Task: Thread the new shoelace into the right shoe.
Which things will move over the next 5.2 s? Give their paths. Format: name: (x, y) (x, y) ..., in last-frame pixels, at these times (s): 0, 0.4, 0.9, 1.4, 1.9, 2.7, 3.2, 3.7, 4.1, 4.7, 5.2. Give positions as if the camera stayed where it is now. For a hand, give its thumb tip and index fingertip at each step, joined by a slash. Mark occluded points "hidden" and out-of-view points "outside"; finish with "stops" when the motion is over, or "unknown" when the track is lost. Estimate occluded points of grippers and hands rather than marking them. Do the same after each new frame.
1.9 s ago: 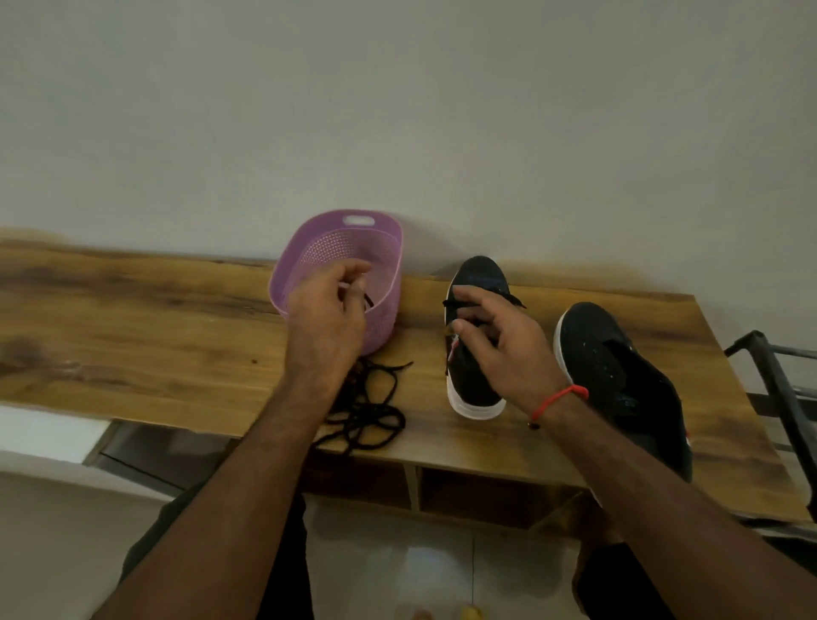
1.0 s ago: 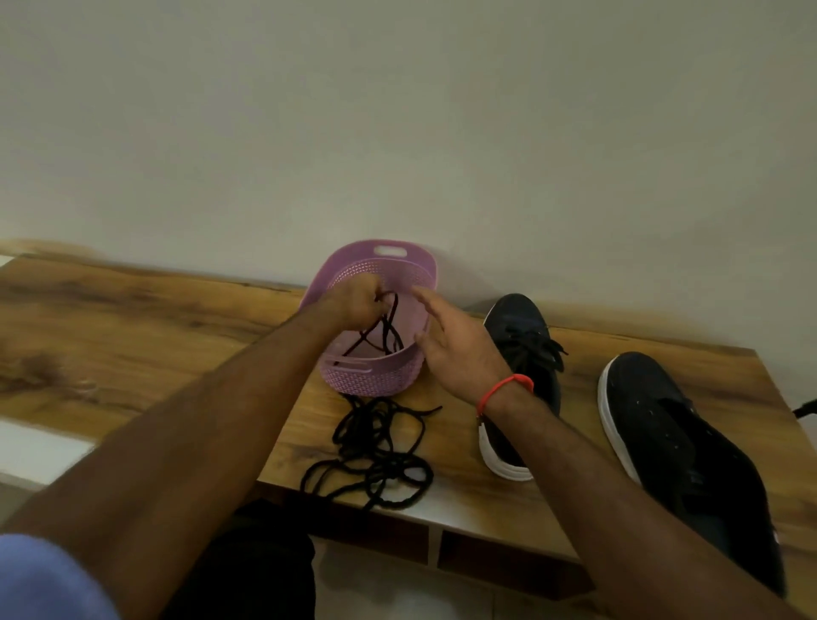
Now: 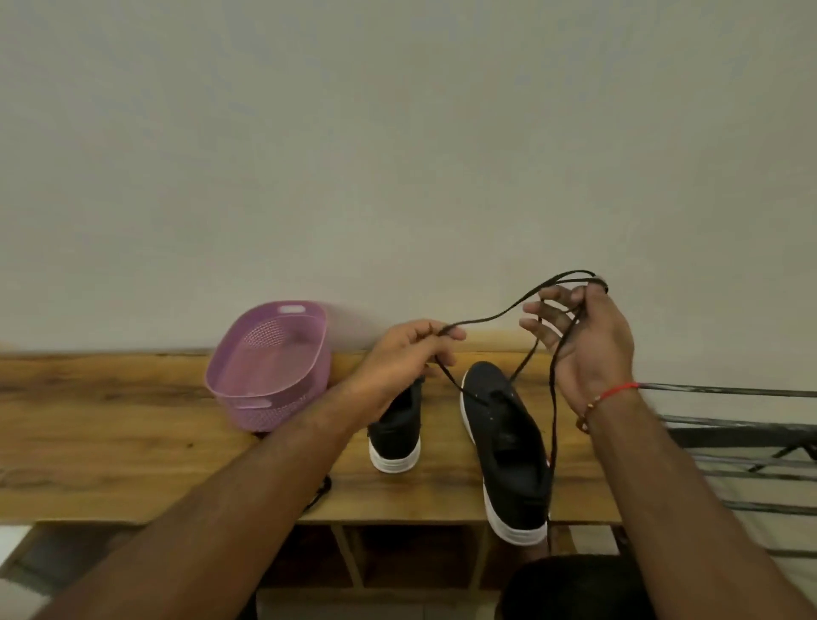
single black shoelace: (549, 286) (499, 390) (420, 412) (433, 377) (435, 371) (447, 409) (439, 421) (452, 373) (456, 380) (429, 432) (448, 444)
unlaced black sneaker: (507, 447) (508, 450) (412, 473) (392, 476) (392, 476) (392, 476) (392, 476) (392, 476) (392, 476) (392, 476) (411, 483)
laced black sneaker: (397, 415) (398, 397) (338, 423) (319, 412) stops
left hand: (448, 343)/(465, 337) (425, 424)/(427, 389) (354, 460)/(358, 423) (422, 401)/(427, 383) (399, 373)/(409, 365) (400, 383)/(410, 373) (412, 388)/(423, 375) (381, 376)/(388, 374) (378, 384)/(387, 375) (402, 387)/(394, 380) (424, 435)/(411, 420)
right hand: (583, 287)/(571, 299) (501, 391)/(497, 406) (426, 412)/(412, 427) (434, 360)/(416, 385) (422, 390)/(424, 345) (431, 380)/(426, 356) (414, 398)/(408, 393) (459, 381)/(463, 344) (468, 349)/(458, 365) (408, 391)/(403, 400) (426, 388)/(418, 385)

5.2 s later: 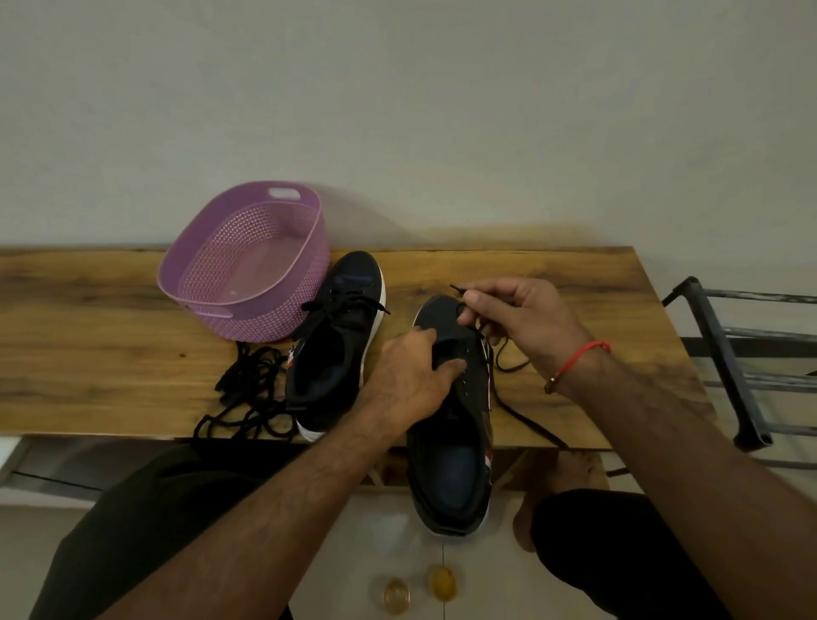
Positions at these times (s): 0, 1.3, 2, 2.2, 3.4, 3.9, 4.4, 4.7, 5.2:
single black shoelace: (495, 364) (527, 330) (401, 318) (396, 340) (408, 353) (439, 282) (452, 274) (476, 279) (479, 311)
left hand: (463, 352)/(444, 333) (410, 349)/(425, 345) (349, 256)/(364, 259) (378, 243)/(390, 245) (368, 254)/(357, 284) (397, 272)/(412, 266) (500, 358)/(494, 369) (448, 312)/(447, 293) (440, 303)/(451, 294)
right hand: (469, 295)/(458, 291) (428, 342)/(430, 340) (430, 349)/(429, 326) (430, 356)/(429, 325) (481, 291)/(465, 289) (468, 302)/(469, 295) (477, 259)/(460, 263) (514, 255)/(496, 256) (451, 351)/(470, 341)

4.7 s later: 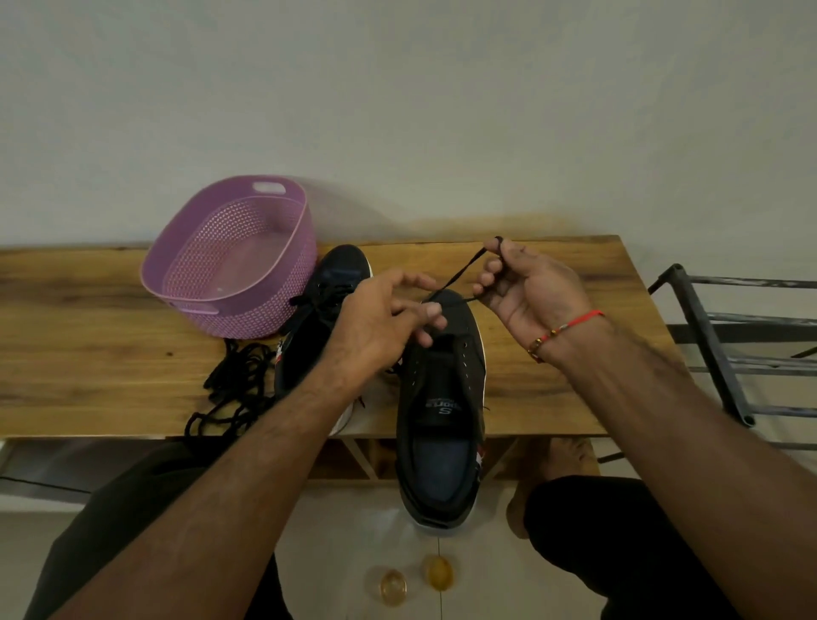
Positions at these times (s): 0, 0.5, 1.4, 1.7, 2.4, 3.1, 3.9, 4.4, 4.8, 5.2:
single black shoelace: (463, 270) (467, 301) (473, 311) (472, 311) (454, 304) (478, 353) (483, 357) (475, 347) (478, 319) (452, 320)
left hand: (437, 303)/(435, 284) (428, 295)/(439, 285) (467, 337)/(467, 331) (467, 332)/(471, 324) (435, 352)/(406, 296) (440, 358)/(413, 311) (414, 344)/(409, 343) (405, 338)/(405, 339) (371, 236)/(379, 233) (436, 280)/(445, 274)
right hand: (501, 246)/(483, 247) (441, 342)/(459, 332) (478, 343)/(474, 347) (478, 335)/(476, 340) (477, 345)/(478, 340) (482, 355)/(485, 357) (492, 353)/(494, 349) (489, 344)/(492, 347) (524, 258)/(506, 253) (450, 290)/(441, 295)

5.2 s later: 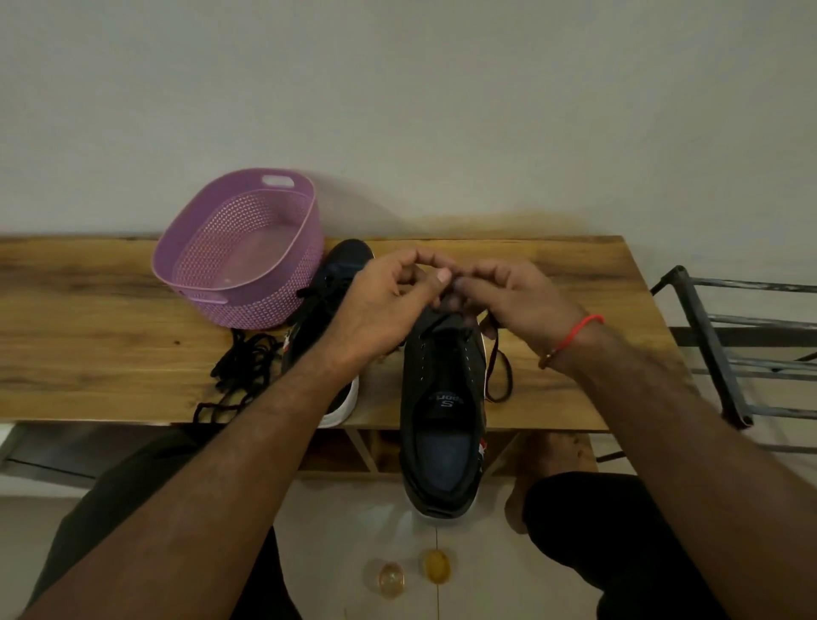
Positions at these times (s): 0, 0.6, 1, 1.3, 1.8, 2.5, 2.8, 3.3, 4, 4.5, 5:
single black shoelace: (457, 313) (439, 313) (492, 283) (483, 298) (458, 280) (442, 276) (447, 270) (490, 286) (436, 291) (435, 292) (428, 291)
left hand: (442, 273)/(451, 268) (428, 284)/(440, 283) (392, 260)/(392, 250) (398, 256)/(409, 258) (461, 294)/(462, 302) (404, 253)/(409, 256) (393, 270)/(399, 272) (448, 330)/(420, 331) (407, 335)/(417, 342) (399, 337)/(412, 338) (409, 325)/(410, 335)
right hand: (455, 283)/(447, 289) (432, 317)/(421, 301) (526, 256)/(518, 245) (498, 271)/(500, 248) (471, 275)/(488, 238) (460, 299)/(453, 306) (497, 261)/(485, 262) (544, 223)/(563, 223) (429, 333)/(429, 333) (418, 341)/(419, 341) (420, 316)/(419, 316)

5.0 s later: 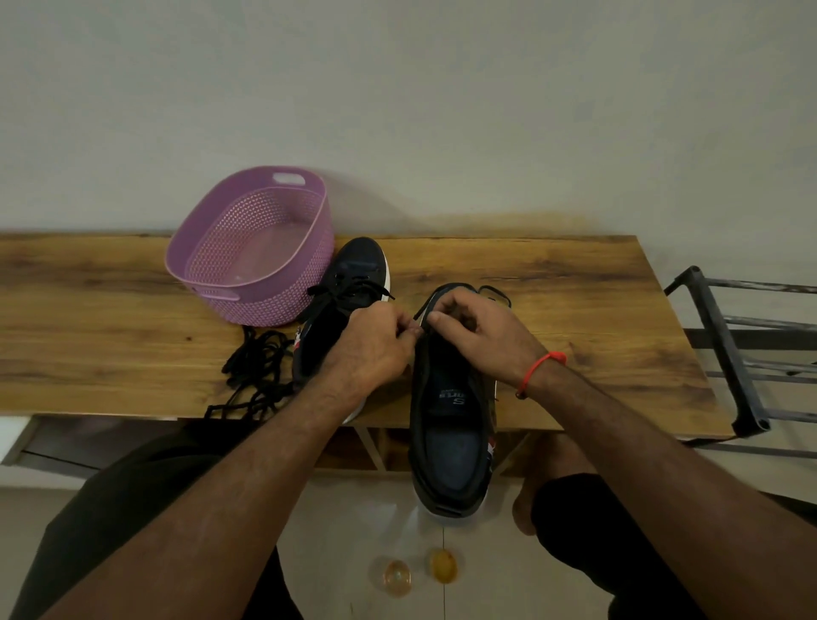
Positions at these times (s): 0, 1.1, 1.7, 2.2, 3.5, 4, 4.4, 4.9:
single black shoelace: (440, 290) (433, 302) (419, 342) (422, 312) (422, 288) (457, 275) (449, 277) (480, 300)
left hand: (421, 324)/(422, 334) (419, 302)/(413, 306) (424, 300)/(421, 304) (406, 263)/(411, 284) (411, 280)/(414, 269) (440, 268)/(437, 255) (426, 266)/(428, 257) (456, 306)/(459, 300)
right hand: (432, 314)/(431, 315) (430, 339)/(424, 326) (430, 341)/(425, 329) (434, 341)/(430, 317) (461, 318)/(453, 285) (461, 291)/(454, 302) (454, 305)/(445, 288) (475, 334)/(479, 338)

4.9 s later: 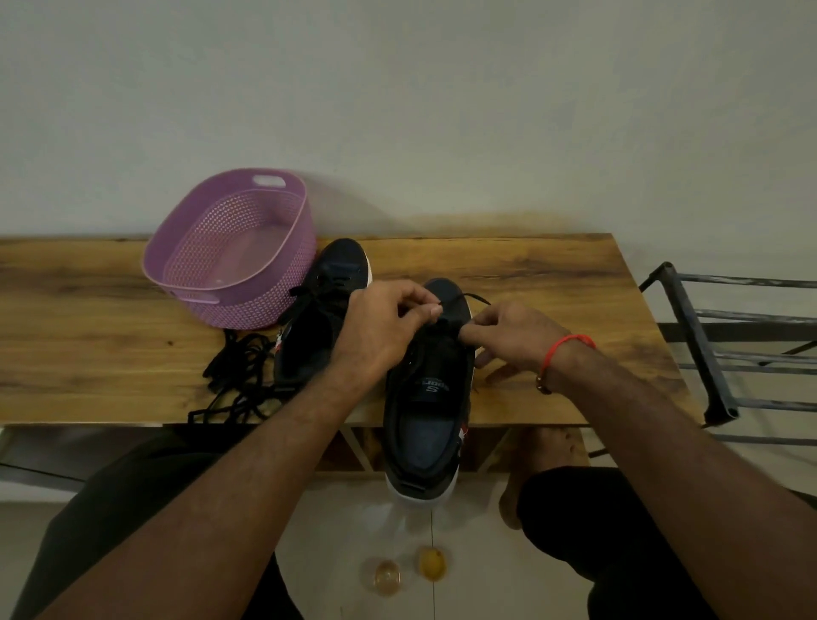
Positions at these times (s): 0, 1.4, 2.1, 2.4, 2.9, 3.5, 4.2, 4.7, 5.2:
single black shoelace: (460, 299) (467, 300) (438, 323) (441, 322) (425, 323) (428, 321) (435, 302) (459, 284) (402, 271)
left hand: (436, 305)/(439, 300) (455, 331)/(448, 332) (391, 270)/(388, 272) (425, 294)/(428, 289) (383, 283)/(392, 255) (413, 301)/(411, 299) (432, 273)/(447, 280) (440, 328)/(426, 303) (369, 230)/(397, 235)
right hand: (455, 333)/(460, 336) (466, 333)/(462, 335) (459, 327)/(461, 321) (459, 326)/(461, 321) (452, 321)/(441, 300) (457, 323)/(450, 305) (446, 322)/(438, 271) (481, 272)/(471, 271) (429, 261)/(424, 293)

